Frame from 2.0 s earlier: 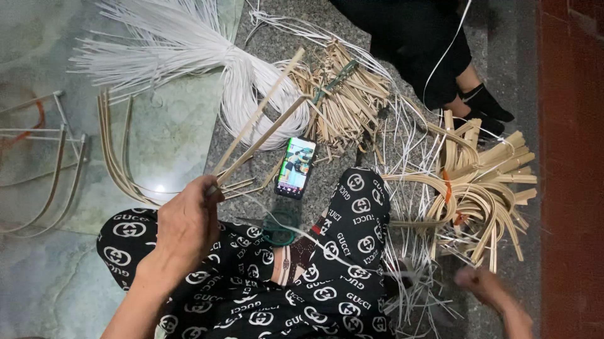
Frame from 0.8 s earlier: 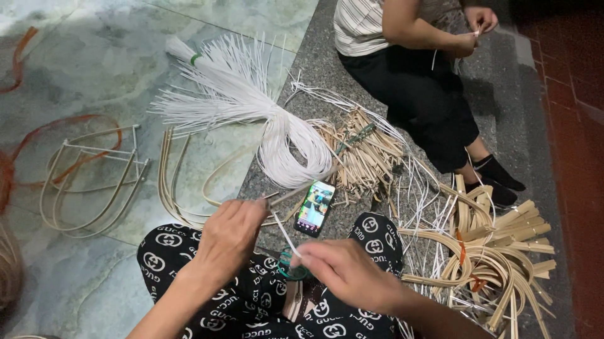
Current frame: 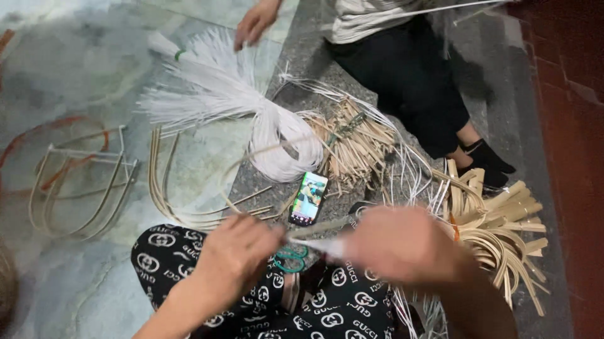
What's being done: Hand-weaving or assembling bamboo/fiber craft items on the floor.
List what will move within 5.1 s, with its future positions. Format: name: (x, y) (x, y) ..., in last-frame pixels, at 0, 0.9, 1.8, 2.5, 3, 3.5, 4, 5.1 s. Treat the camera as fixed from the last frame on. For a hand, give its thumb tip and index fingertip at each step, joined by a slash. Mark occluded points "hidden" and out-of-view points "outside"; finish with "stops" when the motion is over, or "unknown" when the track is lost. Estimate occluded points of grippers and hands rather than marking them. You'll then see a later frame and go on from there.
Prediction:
curved bamboo frame with crosspiece: (274, 202) (279, 200) (298, 220) (274, 192) (263, 178) (270, 164) (272, 172) (314, 235)
white wrapping strip: (316, 245) (291, 270) (294, 243) (289, 258) (296, 243) (332, 252) (285, 244) (306, 226)
left hand: (265, 253)/(281, 230) (250, 236)/(254, 226) (263, 263)/(272, 251) (255, 225)/(255, 212) (244, 221)/(251, 208) (254, 211)/(255, 198) (250, 231)/(269, 199) (295, 269)/(294, 255)
right hand: (345, 254)/(337, 247) (316, 306)/(318, 319) (313, 227)/(322, 243) (305, 285)/(308, 302) (327, 272)/(322, 286) (454, 271)/(457, 261) (298, 248)/(290, 251) (325, 174)/(322, 187)

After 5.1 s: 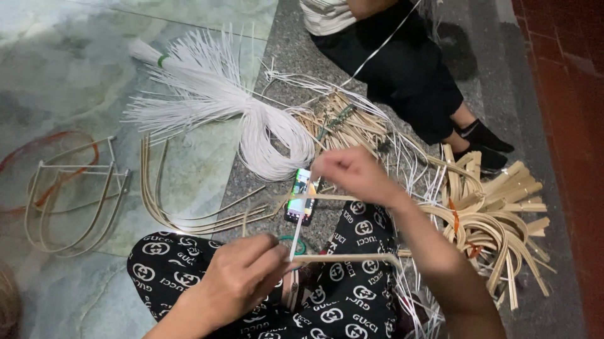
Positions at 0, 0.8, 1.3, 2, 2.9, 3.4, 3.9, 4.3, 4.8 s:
curved bamboo frame with crosspiece: (307, 231) (291, 203) (284, 196) (289, 216) (247, 182) (265, 185) (269, 202) (230, 200) (255, 223)
white wrapping strip: (300, 221) (296, 272) (299, 270) (322, 213) (286, 265) (293, 276) (316, 258) (323, 267) (272, 251)
left hand: (288, 266)/(286, 251) (260, 246)/(279, 214) (264, 243)/(281, 210) (273, 252)/(277, 238) (250, 231)/(262, 203) (260, 236)/(279, 204) (258, 240)/(270, 220) (190, 235)/(188, 220) (246, 256)/(251, 233)
right hand: (317, 168)/(315, 182) (314, 298)/(310, 306) (316, 292)/(312, 303) (367, 192)/(359, 203) (318, 331)/(314, 331) (316, 325)/(318, 331) (307, 275)/(313, 288) (475, 268)/(462, 273) (262, 253)/(259, 231)

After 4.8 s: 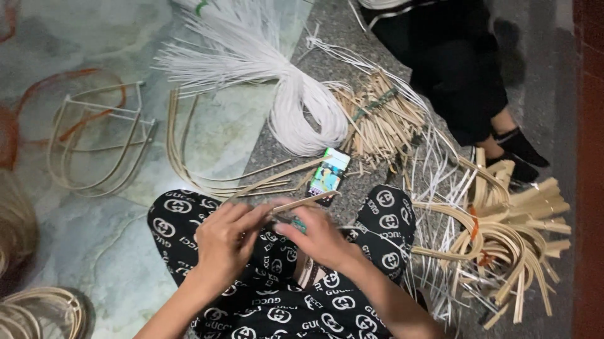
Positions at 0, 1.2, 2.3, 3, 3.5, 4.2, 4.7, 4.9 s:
curved bamboo frame with crosspiece: (274, 193) (259, 193) (266, 203) (253, 207) (255, 207) (270, 207) (276, 210) (269, 208)
white wrapping strip: (288, 224) (269, 246) (281, 247) (275, 202) (275, 202) (281, 265) (288, 266) (299, 219)
left hand: (261, 226)/(269, 204) (243, 233)/(252, 208) (252, 237)/(262, 215) (262, 241)/(259, 228) (260, 242)/(262, 223) (253, 237)/(266, 215) (263, 247)/(278, 222) (268, 254)/(281, 231)
right hand: (278, 225)/(276, 202) (286, 260)/(275, 268) (289, 245)/(282, 256) (285, 178)/(282, 185) (288, 180)/(286, 189) (289, 285)/(293, 303) (296, 288)/(297, 297) (313, 227)/(302, 234)

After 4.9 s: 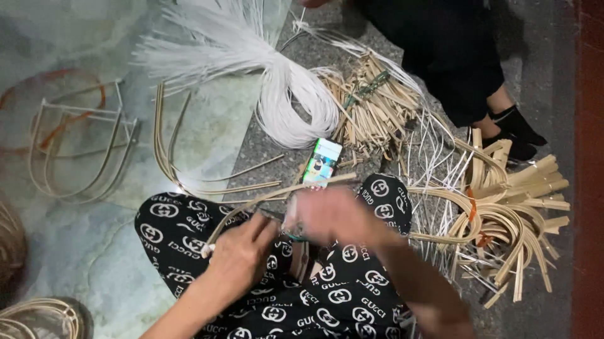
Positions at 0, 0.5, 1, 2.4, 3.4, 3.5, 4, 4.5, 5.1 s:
curved bamboo frame with crosspiece: (260, 200) (261, 206) (259, 208) (261, 205) (275, 211) (277, 213) (271, 213) (271, 213) (267, 218)
white wrapping strip: (291, 212) (289, 247) (282, 207) (288, 244) (303, 286) (320, 237) (305, 270) (301, 226) (299, 252)
left hand: (261, 247)/(274, 223) (265, 239)/(269, 221) (273, 247)/(272, 233) (255, 253)/(265, 224) (270, 263)/(289, 232) (282, 269)/(296, 244) (281, 259)/(293, 239) (289, 264)/(290, 249) (276, 260)/(288, 234)
right hand: (306, 221)/(295, 227) (294, 247)/(286, 229) (287, 181)/(286, 193) (304, 248)/(310, 255) (317, 328)/outside (319, 225)/(315, 238) (306, 269)/(294, 239) (309, 207)/(306, 220) (304, 252)/(298, 252)

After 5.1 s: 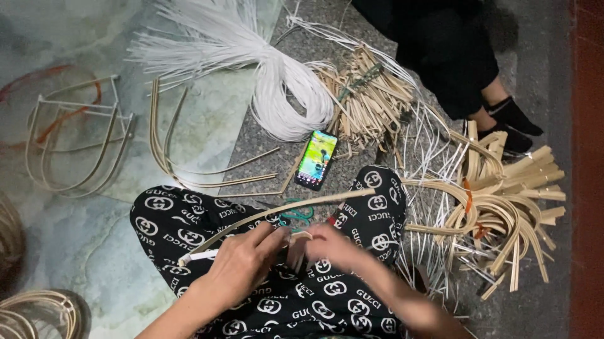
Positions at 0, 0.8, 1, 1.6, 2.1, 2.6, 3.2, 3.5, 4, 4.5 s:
curved bamboo frame with crosspiece: (264, 213) (259, 211) (264, 214) (270, 213) (272, 215) (273, 213) (270, 214) (277, 210) (275, 223) (269, 250)
white wrapping strip: (297, 247) (302, 212) (296, 263) (304, 268) (305, 275) (308, 259) (306, 287) (319, 272) (334, 266) (354, 261)
left hand: (273, 255)/(285, 230) (286, 257)/(292, 236) (268, 256)/(287, 226) (276, 258)/(290, 233) (284, 256)/(295, 239) (290, 259)/(302, 238) (295, 264)/(300, 255) (294, 252)/(299, 259) (313, 258)/(319, 255) (346, 253)/(349, 254)
right hand: (302, 246)/(296, 247) (312, 192)/(308, 206) (302, 270)/(301, 278) (313, 291)/(313, 308) (313, 291)/(313, 307) (318, 280)/(310, 279) (316, 313)/(324, 329) (320, 270)/(312, 262) (325, 252)/(320, 245) (350, 242)/(343, 236)

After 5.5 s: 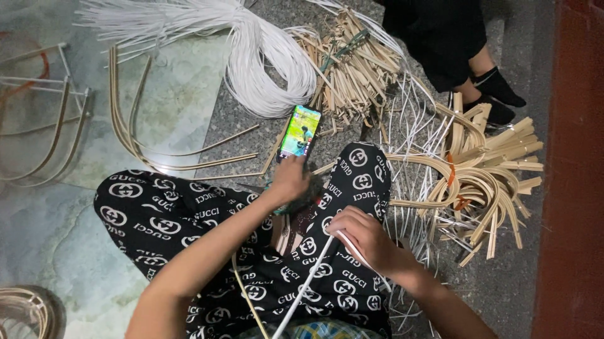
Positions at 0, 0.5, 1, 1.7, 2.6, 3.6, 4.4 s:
curved bamboo frame with crosspiece: (241, 273) (218, 269) (171, 276) (160, 290) (174, 283) stops
white wrapping strip: (357, 252) (361, 249) (312, 261) (317, 272) (286, 263) (327, 218) (300, 278)
left hand: (309, 174)/(302, 158) (297, 152)/(300, 150) (261, 230)/(274, 219) (265, 269)/(276, 258) (280, 276)/(290, 257) (260, 279)/(286, 254) (262, 278)/(281, 259)
right hand: (330, 236)/(329, 231) (336, 226)/(334, 224) (291, 241)/(291, 236) (283, 248)/(281, 242) (278, 231)/(272, 233) (297, 265)/(294, 262) (309, 276)/(307, 289)

